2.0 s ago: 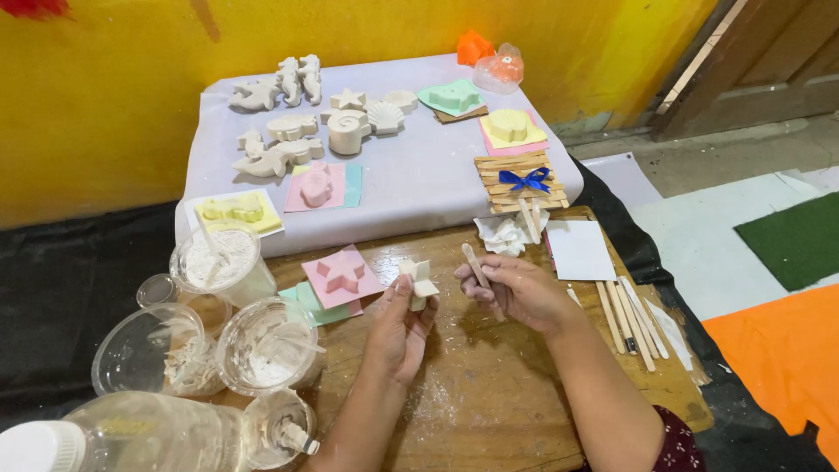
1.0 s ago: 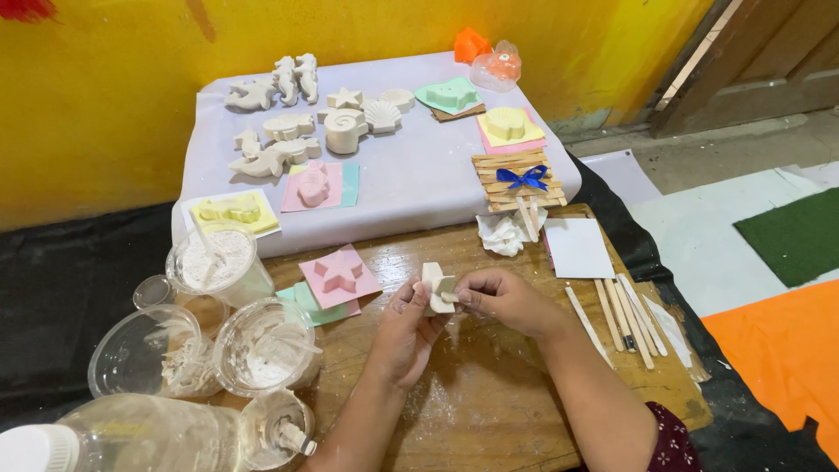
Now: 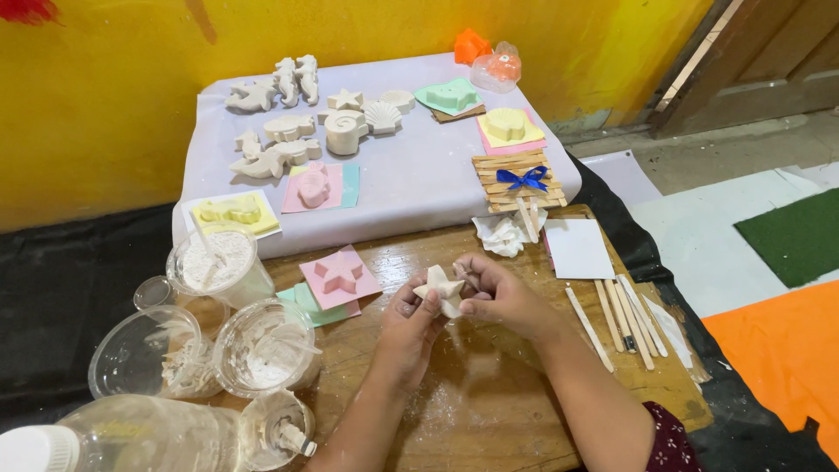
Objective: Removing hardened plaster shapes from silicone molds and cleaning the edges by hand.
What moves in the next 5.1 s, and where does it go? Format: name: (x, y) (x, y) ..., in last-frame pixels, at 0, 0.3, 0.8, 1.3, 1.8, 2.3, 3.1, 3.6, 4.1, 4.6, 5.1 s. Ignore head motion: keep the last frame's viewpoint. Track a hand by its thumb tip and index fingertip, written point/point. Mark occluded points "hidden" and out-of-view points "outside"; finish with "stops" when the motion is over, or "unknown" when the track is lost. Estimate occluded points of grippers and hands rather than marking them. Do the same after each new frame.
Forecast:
plaster-coated wooden craft stick: (468, 278) (477, 269) (494, 257) (493, 263) (477, 271) (494, 266) (459, 280) (461, 284) (457, 290) (479, 272) (483, 273)
left hand: (434, 292)/(436, 276) (427, 290)/(436, 279) (432, 292)/(433, 280) (459, 306)/(445, 271) (437, 294)/(424, 265) (430, 290)/(431, 268) (416, 285)/(422, 272) (419, 286)/(431, 276) (418, 286)/(433, 276) (433, 290)/(437, 278) (433, 292)/(438, 282)
right hand: (453, 313)/(443, 276) (456, 285)/(462, 288) (480, 252)/(481, 277) (467, 279)/(462, 273) (460, 295)/(448, 270) (462, 274)/(469, 278) (464, 270)/(455, 295) (459, 275)/(442, 286) (453, 278)/(444, 293) (448, 292)/(461, 283) (451, 284)/(457, 279)

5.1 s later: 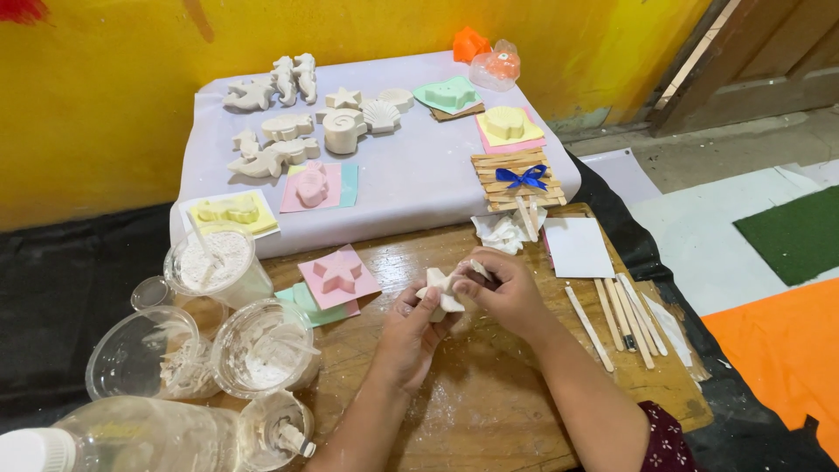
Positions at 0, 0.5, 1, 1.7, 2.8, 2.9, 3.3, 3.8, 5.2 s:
white plaster star: (439, 290) (438, 288) (440, 291) (440, 290) (436, 288) (435, 286) (432, 286) (423, 284) (431, 291)
plaster-coated wooden craft stick: (482, 273) (464, 303) (463, 304) (462, 306) (476, 276) (471, 282) (475, 277) (481, 263) (455, 285)
left hand: (433, 292)/(437, 282) (426, 291)/(431, 275) (429, 294)/(436, 277) (425, 291)/(435, 274) (430, 292)/(429, 272) (428, 294)/(426, 271) (429, 292)/(426, 270) (414, 284)/(416, 266) (417, 285)/(429, 283)
right hand: (450, 283)/(457, 279) (459, 287)/(471, 316) (457, 286)/(470, 313) (458, 291)/(480, 317) (460, 289)/(464, 293) (455, 300)/(455, 293) (456, 287)/(451, 284) (465, 272)/(467, 284) (454, 275)/(445, 290)

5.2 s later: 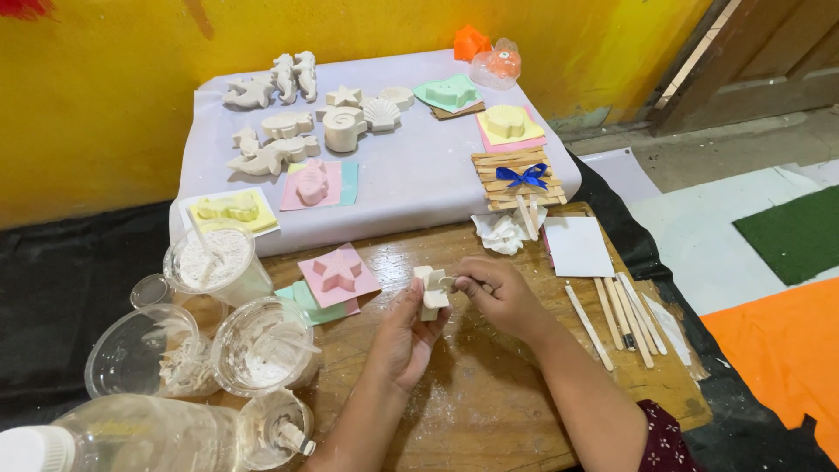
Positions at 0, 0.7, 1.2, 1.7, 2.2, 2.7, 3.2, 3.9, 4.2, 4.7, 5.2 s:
plaster-coated wooden craft stick: (455, 283) (467, 269) (475, 270) (461, 290) (458, 311) (457, 311) (456, 305) (469, 273) (479, 270) stops
left hand: (417, 284)/(429, 281) (431, 284)/(437, 282) (434, 287)/(439, 287) (417, 282)/(425, 275) (420, 285)/(429, 273) (423, 288)/(431, 276) (425, 288)/(433, 276) (433, 289)/(436, 278) (422, 286)/(428, 276) stops
right hand: (454, 274)/(445, 289) (442, 303)/(449, 270) (444, 294)/(454, 283) (463, 276)/(468, 311) (449, 303)/(477, 327) (451, 302)/(469, 325) (452, 295)/(468, 320) (446, 308)/(449, 282) (461, 283)/(463, 286) (457, 277)/(460, 277) (463, 272)/(464, 283)

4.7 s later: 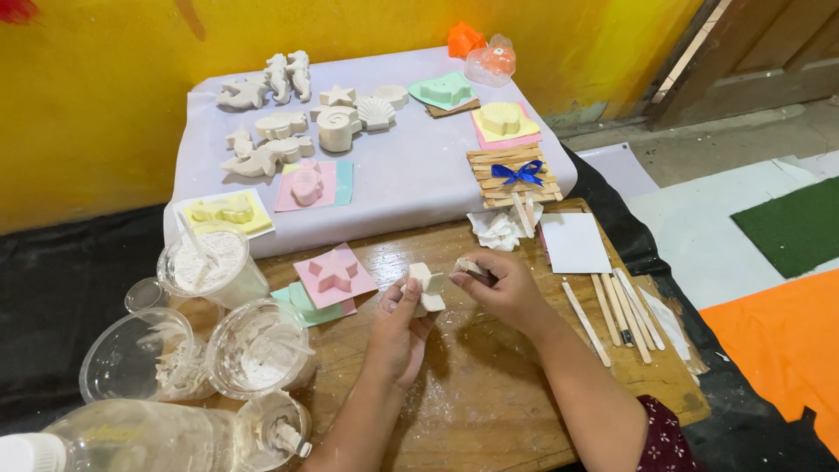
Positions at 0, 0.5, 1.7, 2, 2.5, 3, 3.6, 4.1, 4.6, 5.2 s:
plaster-coated wooden craft stick: (473, 267) (474, 266) (446, 280) (446, 279) (449, 273) (462, 274) (464, 265) (445, 294) (446, 298) (464, 269)
right hand: (452, 276)/(455, 275) (458, 270)/(460, 281) (444, 279)/(435, 287) (441, 276)/(438, 286) (448, 269)/(444, 282) (431, 291)/(447, 293) (452, 270)/(458, 284) (442, 285)/(469, 314) (443, 284)/(469, 313) (443, 307)/(451, 281)

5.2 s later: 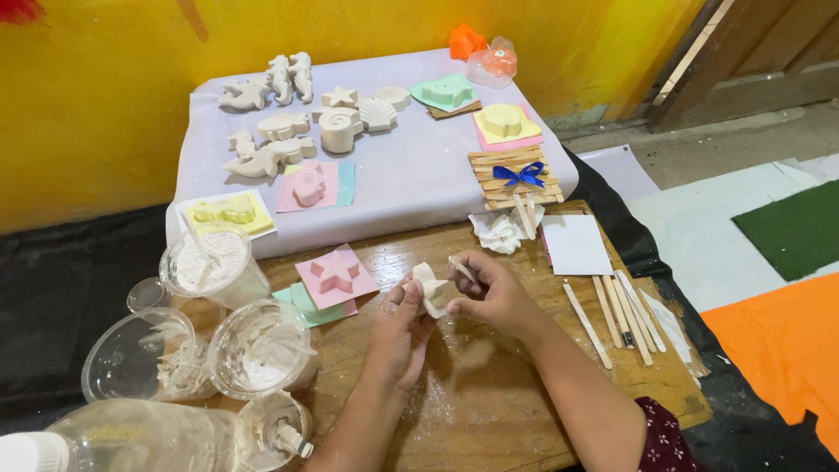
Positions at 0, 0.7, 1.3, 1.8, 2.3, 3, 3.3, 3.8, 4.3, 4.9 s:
plaster-coated wooden craft stick: (464, 270) (458, 275) (463, 274) (472, 267) (473, 275) (484, 266) (485, 260) (486, 261) (501, 256) (478, 265)
left hand: (414, 284)/(423, 272) (416, 285)/(419, 268) (410, 283)/(410, 274) (416, 284)/(414, 275) (419, 286)/(423, 281) (427, 288)/(422, 273) (436, 293)/(426, 271) (437, 293)/(431, 280) (438, 294)/(437, 283) (438, 293)/(429, 281)
right hand: (443, 309)/(451, 282) (436, 310)/(438, 290) (442, 296)/(441, 287) (454, 271)/(456, 293) (443, 289)/(445, 283) (461, 273)/(464, 283) (460, 273)/(457, 258) (460, 275)/(455, 262) (472, 262)/(465, 249) (449, 290)/(445, 257)

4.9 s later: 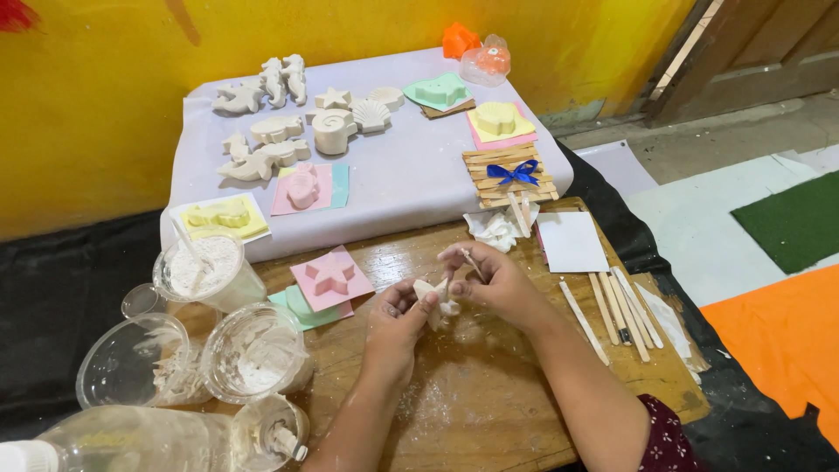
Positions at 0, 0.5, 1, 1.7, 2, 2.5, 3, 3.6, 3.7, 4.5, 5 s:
white plaster star: (437, 295) (445, 292) (444, 289) (444, 288) (442, 291) (444, 300) (458, 309) (457, 313) (460, 310) (440, 278) (442, 274)
plaster-coated wooden craft stick: (473, 265) (487, 256) (483, 266) (483, 257) (478, 266) (477, 270) (475, 267) (471, 273) (479, 258) (493, 256) (499, 261)
left hand: (434, 293)/(425, 281) (442, 304)/(435, 273) (440, 303)/(425, 286) (446, 300)/(428, 278) (452, 305)/(435, 279) (456, 308)/(435, 275) (465, 328)/(436, 282) (462, 332)/(458, 285) (459, 328)/(456, 282) (445, 305)/(405, 270) (435, 300)/(414, 256)
right hand: (444, 291)/(441, 257) (468, 254)/(468, 269) (456, 290)/(451, 278) (463, 274)/(456, 263) (453, 295)/(449, 270) (458, 279)/(448, 278) (457, 294)/(457, 290) (455, 294)/(454, 296) (467, 266)/(459, 275) (460, 281)/(463, 267) (463, 274)/(462, 266)

